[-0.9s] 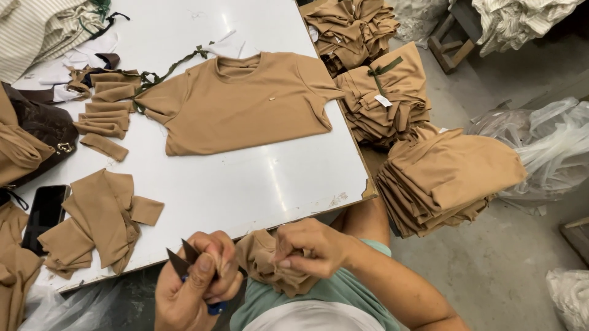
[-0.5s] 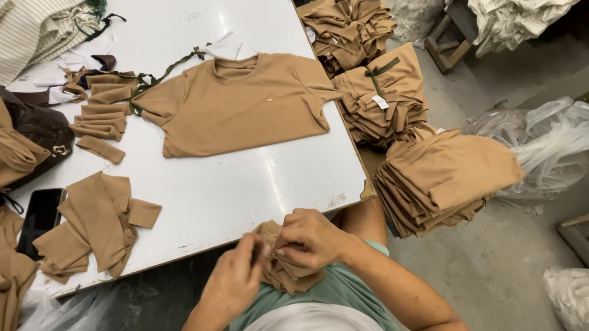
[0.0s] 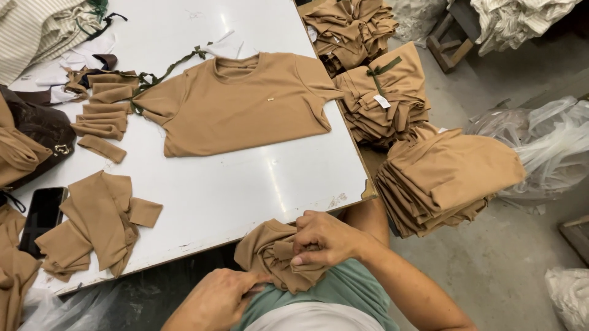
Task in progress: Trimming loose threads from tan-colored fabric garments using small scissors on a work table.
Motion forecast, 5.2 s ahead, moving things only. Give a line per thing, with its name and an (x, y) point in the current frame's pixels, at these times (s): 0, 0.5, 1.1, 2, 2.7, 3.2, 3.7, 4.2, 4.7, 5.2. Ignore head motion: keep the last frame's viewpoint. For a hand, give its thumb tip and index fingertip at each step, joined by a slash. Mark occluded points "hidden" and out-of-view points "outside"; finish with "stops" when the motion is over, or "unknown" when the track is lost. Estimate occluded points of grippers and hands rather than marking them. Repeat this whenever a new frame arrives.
crumpled tan garment: (278, 257) (267, 260) (266, 280) (280, 275) (294, 270) (307, 262) (310, 256) (306, 253) (301, 254) (291, 249)
blue-handled thread snips: (188, 280) (186, 283) (165, 285) hidden hidden hidden hidden hidden hidden (240, 240)
left hand: (251, 295)/(275, 282) (196, 258)/(212, 256) (193, 268)/(205, 270) (248, 309)/(238, 328) (275, 263)/(282, 254) (294, 251)/(292, 247) (292, 267)/(310, 229) (293, 260)/(290, 264) (278, 240)/(287, 232) (257, 228)/(267, 231)
right hand: (294, 264)/(302, 258) (245, 299)/(252, 289) (277, 330)/(290, 317) (293, 316)/(303, 306) (312, 270)/(296, 265) (327, 249)/(314, 242) (333, 236)/(312, 219) (331, 247)/(320, 226) (309, 244)/(307, 241) (283, 258)/(262, 250)

